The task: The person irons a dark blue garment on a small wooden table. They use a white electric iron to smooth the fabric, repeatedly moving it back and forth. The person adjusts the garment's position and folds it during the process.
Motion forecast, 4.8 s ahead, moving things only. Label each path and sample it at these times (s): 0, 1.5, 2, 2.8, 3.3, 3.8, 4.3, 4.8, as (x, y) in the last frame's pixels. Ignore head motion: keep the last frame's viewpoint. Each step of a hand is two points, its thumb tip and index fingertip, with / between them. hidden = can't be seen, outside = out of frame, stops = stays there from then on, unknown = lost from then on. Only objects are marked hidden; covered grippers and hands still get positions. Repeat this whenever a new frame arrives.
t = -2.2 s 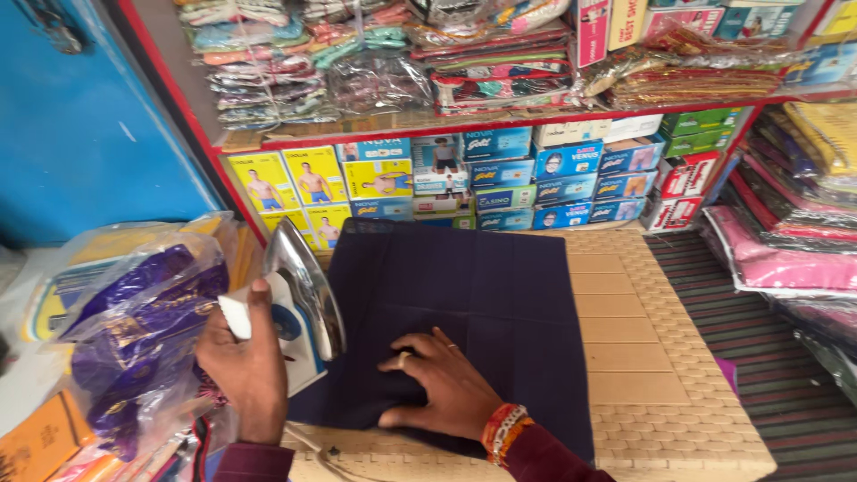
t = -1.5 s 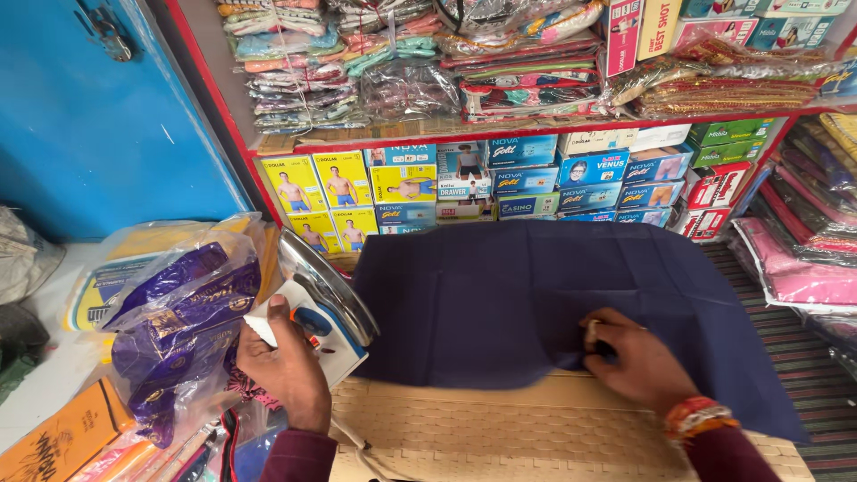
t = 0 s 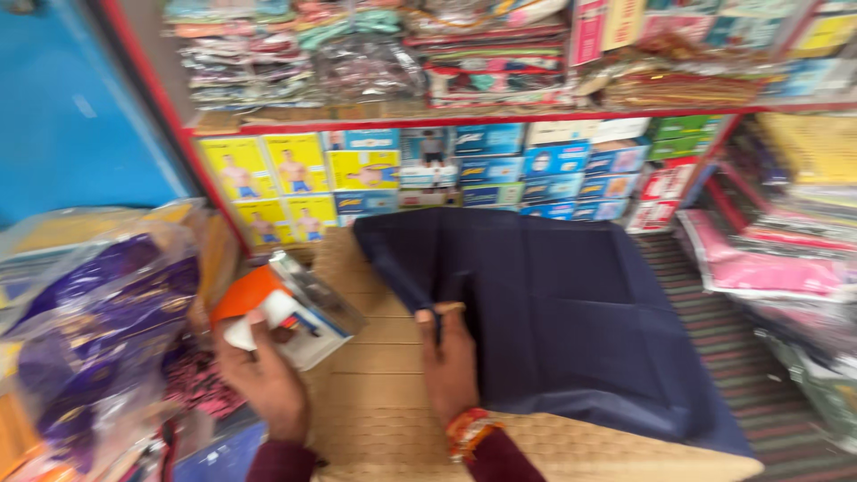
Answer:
white electric iron: (297, 315) (276, 316) stops
dark blue fabric garment: (556, 319) (537, 178) (497, 280) (505, 296) (514, 316) (506, 318) (509, 339) (505, 347)
left hand: (256, 319)/(259, 318) (420, 238)/(418, 201) (436, 349)/(476, 300) (405, 347)/(426, 313) (411, 366)/(439, 339) (389, 395)/(427, 371) (444, 381)/(438, 340) (459, 359)/(427, 312)
right hand: (422, 311)/(430, 316) (663, 105)/(626, 82) (655, 324)/(746, 319) (456, 325)/(474, 292) (508, 357)/(521, 318) (489, 335)/(507, 294) (484, 332)/(500, 293) (481, 347)/(498, 303)

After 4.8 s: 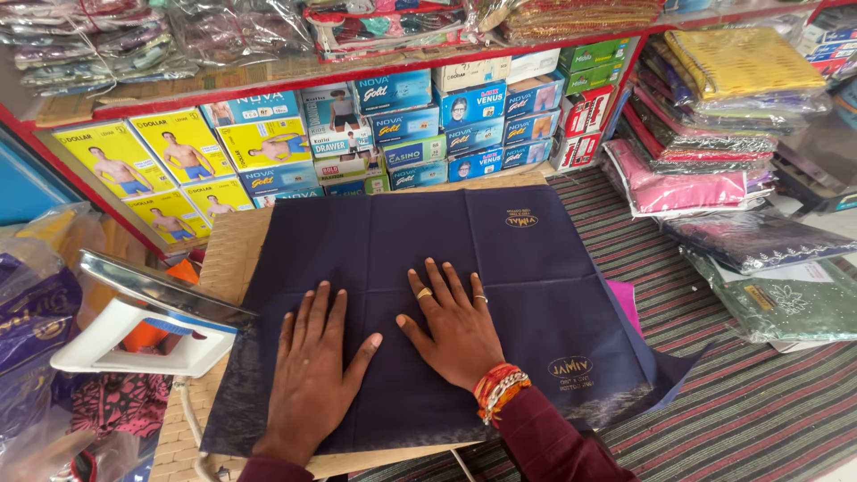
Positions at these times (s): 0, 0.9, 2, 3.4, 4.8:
white electric iron: (158, 321) (167, 325) (337, 290) (331, 273) (288, 268)
left hand: (375, 338)/(335, 293) (157, 331)/(134, 320) (348, 240)/(323, 245) (341, 225)/(318, 231) (295, 215)/(268, 225)
right hand: (400, 320)/(415, 270) (311, 315)/(322, 271) (373, 263)/(382, 234) (362, 277)/(372, 237) (356, 276)/(369, 234)

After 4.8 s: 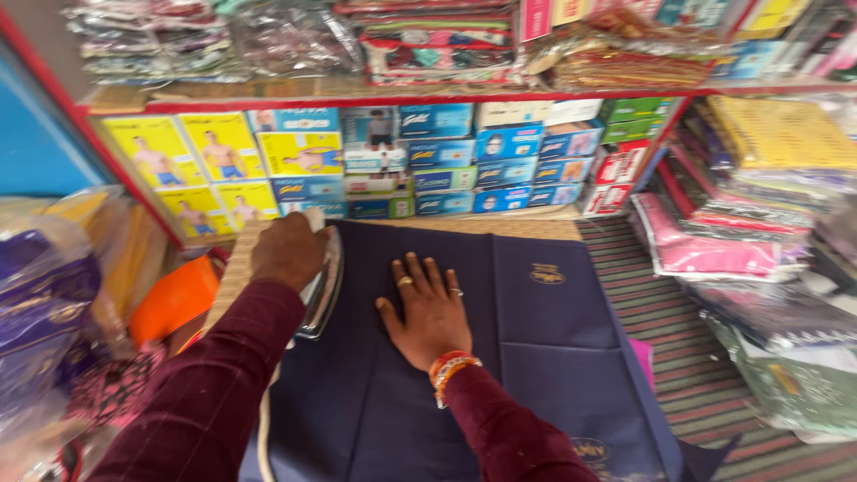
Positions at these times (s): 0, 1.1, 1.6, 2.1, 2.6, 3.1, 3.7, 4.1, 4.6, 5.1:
white electric iron: (312, 278) (339, 320) (320, 355) (345, 330) (357, 321) (346, 326) (332, 379) (331, 302) (301, 298) (288, 328)
dark blue fabric garment: (449, 359) (449, 359) (449, 359) (449, 359) (468, 368) (469, 345) (460, 336) stops
left hand: (329, 229)/(301, 235) (361, 273)/(332, 271) (345, 306)/(316, 299) (370, 281)/(341, 282) (379, 276)/(349, 274) (373, 277)/(344, 278) (359, 330)/(329, 328) (348, 253)/(319, 255) (317, 253)/(288, 254) (305, 280)/(277, 281)
right hand: (382, 301)/(400, 260) (400, 296)/(407, 262) (391, 296)/(401, 259) (398, 303)/(406, 268) (397, 304)/(408, 271) (396, 303)/(411, 268) (397, 288)/(411, 254) stops

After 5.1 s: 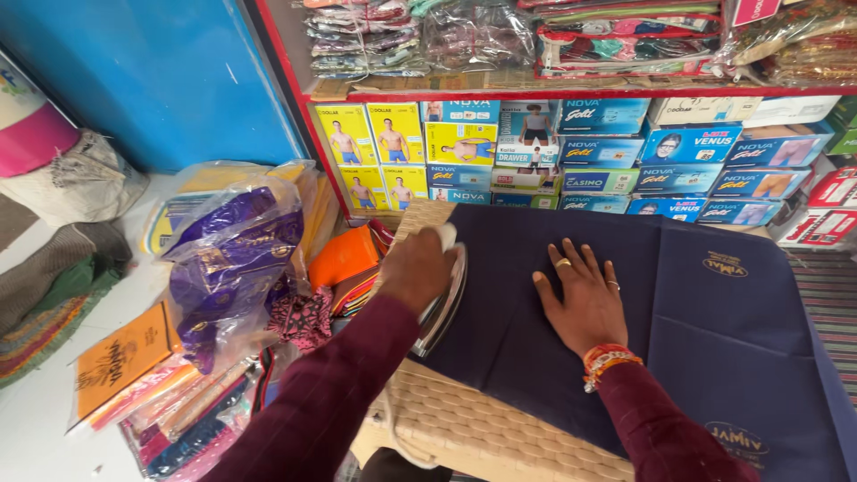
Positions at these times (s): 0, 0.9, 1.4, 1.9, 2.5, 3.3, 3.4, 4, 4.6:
white electric iron: (437, 292) (430, 315) (478, 298) (488, 296) (474, 311) (472, 330) (470, 329) (454, 326) (466, 279)
dark blue fabric garment: (623, 332) (623, 332) (623, 332) (623, 332) (623, 332) (623, 332) (616, 327) (645, 358) (604, 348)
left hand: (457, 251)/(432, 248) (449, 273)/(423, 269) (510, 260)/(480, 256) (524, 263)/(492, 257) (504, 271)/(470, 262) (504, 290)/(470, 283) (503, 284)/(469, 279) (484, 280)/(457, 273) (493, 240)/(467, 232)
right hand: (538, 277)/(554, 247) (536, 279)/(548, 251) (542, 277)/(550, 250) (549, 270)/(554, 246) (539, 273)/(550, 246) (538, 279)/(552, 250) (537, 281)/(550, 252) (514, 297)/(535, 263) (624, 304)/(652, 274)

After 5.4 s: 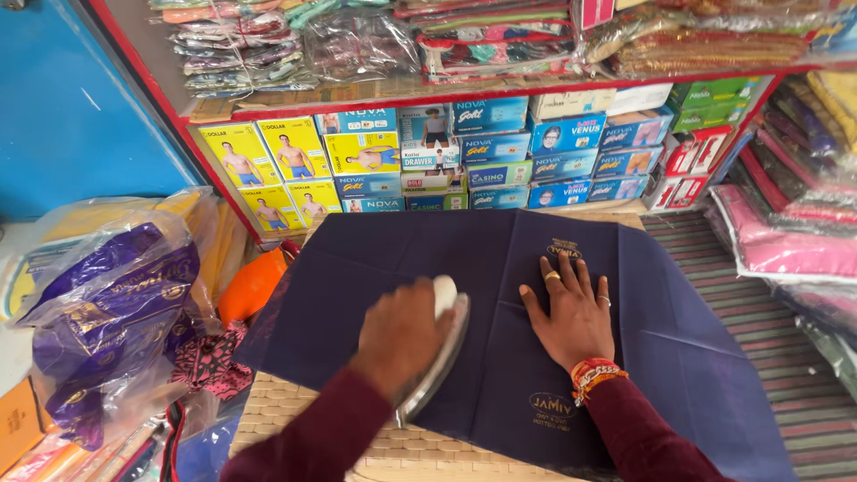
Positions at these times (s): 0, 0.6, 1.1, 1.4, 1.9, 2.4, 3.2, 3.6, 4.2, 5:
white electric iron: (428, 351) (453, 365) (443, 377) (403, 364) (387, 355) (424, 349) (454, 317) (455, 313) (454, 307) (446, 344)
left hand: (451, 303)/(425, 299) (493, 329)/(464, 324) (494, 391)/(475, 363) (446, 373)/(430, 352) (434, 325)/(408, 315) (457, 308)/(425, 300) (481, 281)/(452, 267) (486, 278)/(456, 265) (483, 269)/(450, 259) (481, 300)/(451, 295)
right hand: (523, 290)/(546, 259) (534, 284)/(541, 258) (522, 291)/(540, 260) (496, 305)/(512, 258) (505, 304)/(517, 262) (519, 294)/(527, 261) (520, 296)/(524, 261) (521, 297)/(525, 262) (523, 298)/(527, 266) (513, 316)/(522, 274)

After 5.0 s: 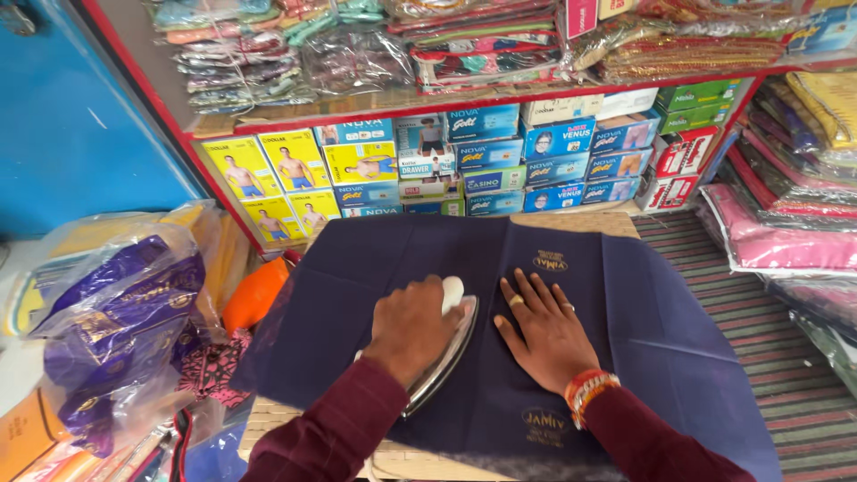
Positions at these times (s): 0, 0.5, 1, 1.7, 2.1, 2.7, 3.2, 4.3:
white electric iron: (434, 348) (437, 272) (405, 291) (429, 302) (459, 288) (478, 274) (478, 268) (423, 318)
left hand: (467, 305)/(438, 301) (457, 235)/(432, 234) (425, 253)/(397, 250) (453, 266)/(426, 261) (484, 252)/(458, 249) (500, 238)/(478, 233) (506, 232)/(481, 227) (451, 279)/(423, 275)
right hand: (499, 320)/(508, 279) (496, 328)/(520, 286) stops

